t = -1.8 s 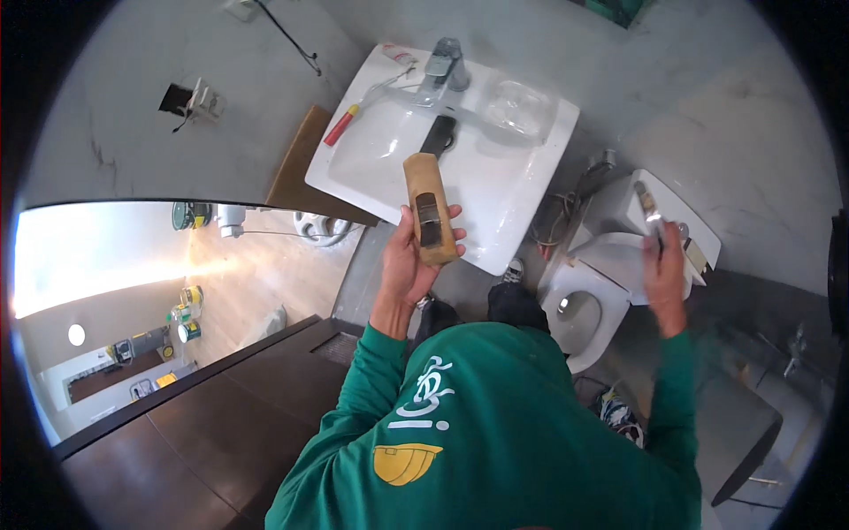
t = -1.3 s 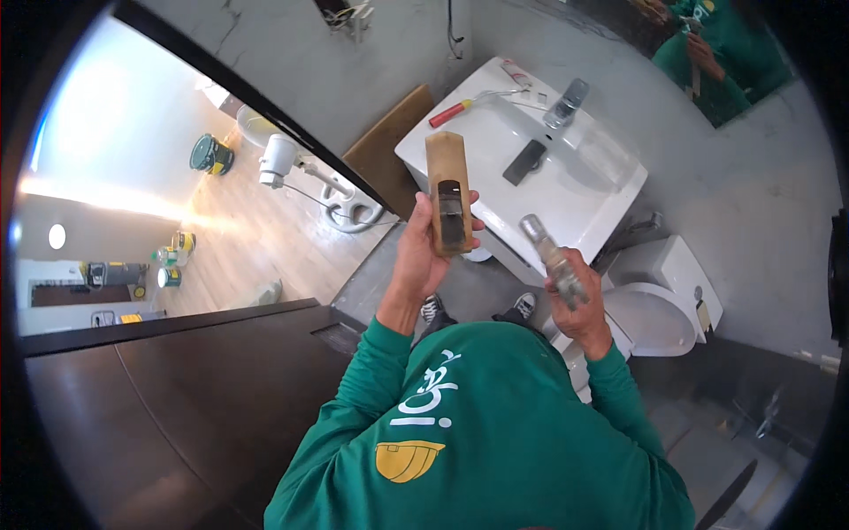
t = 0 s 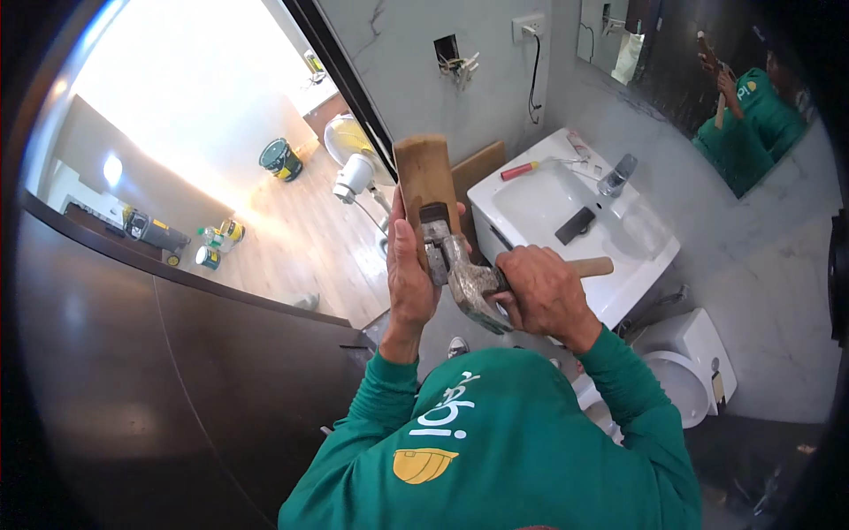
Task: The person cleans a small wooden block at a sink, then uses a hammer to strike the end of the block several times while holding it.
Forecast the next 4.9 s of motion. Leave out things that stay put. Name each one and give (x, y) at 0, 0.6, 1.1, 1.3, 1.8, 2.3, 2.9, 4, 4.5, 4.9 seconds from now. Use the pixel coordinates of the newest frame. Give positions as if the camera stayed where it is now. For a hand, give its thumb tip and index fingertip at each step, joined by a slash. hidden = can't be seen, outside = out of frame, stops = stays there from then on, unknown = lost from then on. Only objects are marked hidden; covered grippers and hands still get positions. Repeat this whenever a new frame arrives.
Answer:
small wooden hand plane: (428, 205) (441, 214) (445, 210) (451, 207) (465, 218) (480, 236) (519, 294) (399, 273) (412, 279) (418, 286)
claw hammer with wooden handle: (511, 280) (510, 291) (521, 297) (521, 283) (544, 297) (584, 280) (576, 304) (424, 259) (433, 264) (435, 274)
left hand: (391, 220)/(408, 180) (400, 232)/(416, 190) (410, 229)/(425, 190) (417, 226)/(434, 189) (427, 227)/(448, 195) (495, 280)/(486, 224) (524, 309)/(521, 256) (426, 280)/(390, 257) (433, 286)/(406, 264) (434, 295)/(412, 272)
right hand: (486, 301)/(505, 275) (488, 324)/(506, 293) (500, 318)/(515, 289) (501, 307)/(516, 284) (524, 313)/(537, 290) (538, 288)/(559, 260) (514, 332)/(541, 291) (398, 296)/(403, 263) (408, 298)/(416, 273) (410, 303)/(420, 279)

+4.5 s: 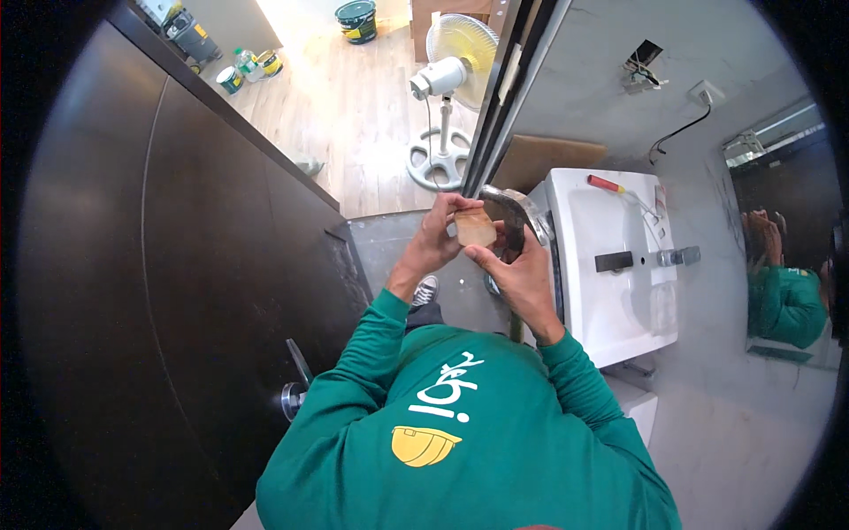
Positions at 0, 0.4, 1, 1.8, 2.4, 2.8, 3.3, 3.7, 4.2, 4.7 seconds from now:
small wooden hand plane: (474, 227) (474, 237) (484, 236) (578, 268) (559, 241) (547, 221) (553, 230) (563, 232) (594, 336) (598, 335)
claw hammer with wooden handle: (515, 232) (510, 243) (526, 245) (611, 301) (625, 293) (624, 333) (604, 327) (634, 343) (631, 374) (619, 378)
left hand: (482, 242)/(469, 204) (474, 249)/(469, 215) (494, 256)/(484, 214) (551, 291)/(569, 241) (558, 269)/(565, 244) (551, 222)/(564, 220) (559, 231)/(571, 226) (572, 261)/(580, 239) (567, 335)/(613, 298) (579, 328)/(623, 303)
right hand: (470, 250)/(488, 227) (470, 258)/(488, 235) (480, 260)/(506, 221) (569, 280)/(597, 263) (604, 294)/(613, 274) (606, 328)/(606, 313) (591, 325)/(597, 311) (619, 339)/(621, 321) (602, 368)/(616, 337) (566, 362)/(608, 343)

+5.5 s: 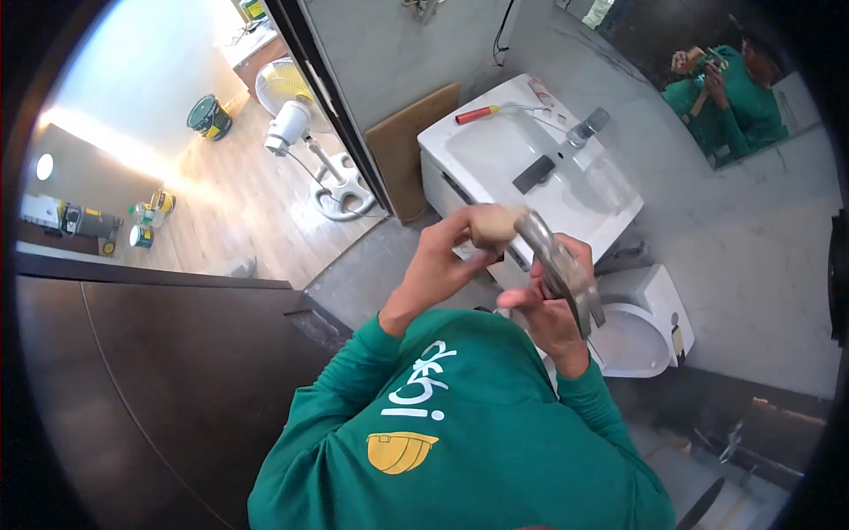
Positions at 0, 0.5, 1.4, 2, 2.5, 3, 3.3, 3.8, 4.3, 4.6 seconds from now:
small wooden hand plane: (491, 228) (454, 182) (499, 253) (471, 264) (317, 180) (258, 151) (251, 142) (250, 146) (232, 184) (257, 167)
claw hammer with wooden handle: (557, 278) (535, 265) (570, 252) (527, 252) (389, 162) (335, 122) (335, 116) (331, 121) (392, 200) (423, 185)
left hand: (497, 252)/(494, 207) (456, 184)/(473, 182) (501, 261)/(505, 220) (474, 277)/(457, 221) (341, 180)/(293, 143) (286, 155)/(228, 119) (277, 150)/(218, 112) (277, 144)/(221, 111) (221, 192)/(241, 134) (195, 203)/(256, 114)
right hand: (505, 288)/(543, 238) (521, 271)/(524, 257) (548, 254)/(545, 241) (498, 260)/(502, 242) (339, 180)/(357, 155) (281, 151)/(305, 121) (278, 142)/(304, 116) (273, 148)/(300, 110) (370, 171)/(363, 192) (420, 161)/(410, 178)

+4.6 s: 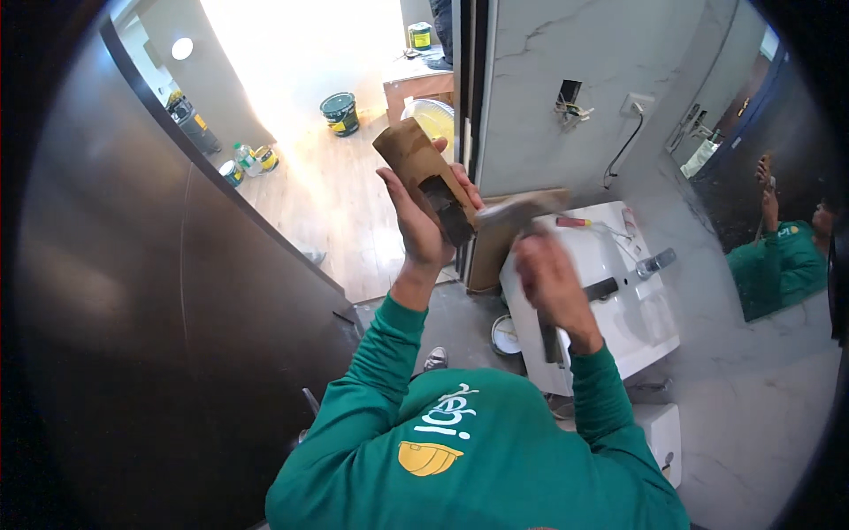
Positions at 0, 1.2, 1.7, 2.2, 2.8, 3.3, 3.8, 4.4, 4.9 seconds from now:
small wooden hand plane: (426, 180) (517, 212) (528, 209) (533, 297) (523, 297) (450, 252) (450, 249) (465, 244) (425, 175)
claw hammer with wooden handle: (533, 252) (562, 302) (568, 300) (616, 351) (592, 324) (537, 263) (549, 261) (566, 260) (556, 282)
left hand: (371, 175)/(440, 144) (473, 172)/(541, 183) (484, 169)/(552, 185) (530, 298)/(557, 232) (535, 296)/(522, 222) (452, 266)/(427, 165) (434, 316)/(419, 155) (460, 308)/(444, 148) (369, 177)/(431, 135)
right hand: (540, 235)/(525, 244) (557, 304)/(560, 283) (564, 302)/(567, 283) (567, 347)/(592, 320) (531, 331)/(571, 295) (477, 282)/(497, 239) (481, 278)/(512, 228) (493, 277)/(523, 236) (532, 282)/(528, 270)

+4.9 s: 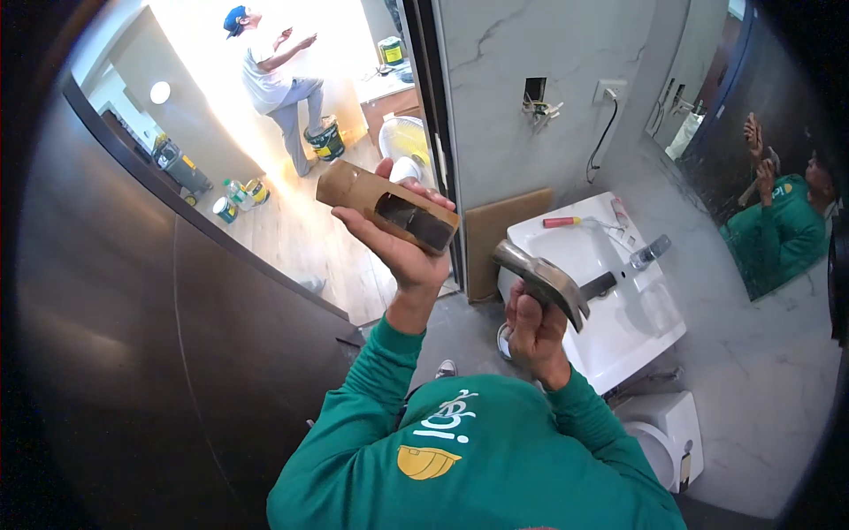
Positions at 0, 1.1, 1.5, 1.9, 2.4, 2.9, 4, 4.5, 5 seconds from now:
small wooden hand plane: (387, 207) (501, 316) (506, 319) (549, 313) (559, 354) (564, 358) (535, 351) (527, 351) (486, 294)
claw hammer with wooden handle: (537, 295) (571, 310) (579, 327) (602, 328) (600, 356) (598, 358) (574, 361) (567, 364) (578, 341)
left hand: (331, 218)/(389, 164) (522, 308)/(494, 228) (522, 320)/(497, 234) (532, 351)/(545, 256) (542, 347)/(573, 337) (550, 343)/(572, 336) (535, 363)/(539, 325) (529, 363)/(529, 310) (505, 303)/(507, 286)
right hand: (511, 299)/(507, 287) (527, 328)/(553, 293) (525, 341)/(556, 303) (523, 340)/(574, 299) (538, 384)/(590, 324) (549, 371)/(579, 327) (521, 374)/(540, 348) (514, 377)/(534, 346) (561, 344)/(557, 333)

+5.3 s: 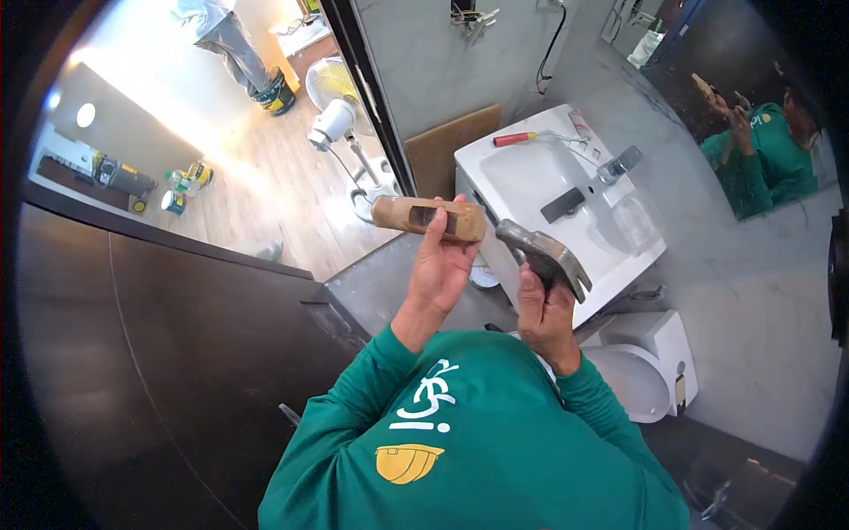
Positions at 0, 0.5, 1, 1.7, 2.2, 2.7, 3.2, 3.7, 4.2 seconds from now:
small wooden hand plane: (428, 219) (443, 220) (472, 253) (505, 287) (512, 279) (476, 229) (440, 194) (450, 198) (454, 204)
claw hammer with wooden handle: (545, 272) (536, 276) (562, 266) (567, 284) (577, 274) (584, 255) (560, 266) (563, 275) (603, 260)
left hand: (436, 214)/(442, 200) (456, 220)/(458, 201) (486, 263)/(478, 219) (510, 295)/(510, 240) (520, 291)/(520, 235) (506, 268)/(501, 204) (412, 171)/(470, 183) (427, 167)/(480, 188) (433, 203)/(485, 197)
right hand: (519, 273)/(516, 259) (512, 282)/(513, 267) (537, 262)/(542, 249) (537, 281)/(545, 263) (548, 272)/(555, 252) (590, 242)/(568, 230) (548, 258)/(537, 257) (559, 265)/(553, 273) (595, 249)/(589, 248)

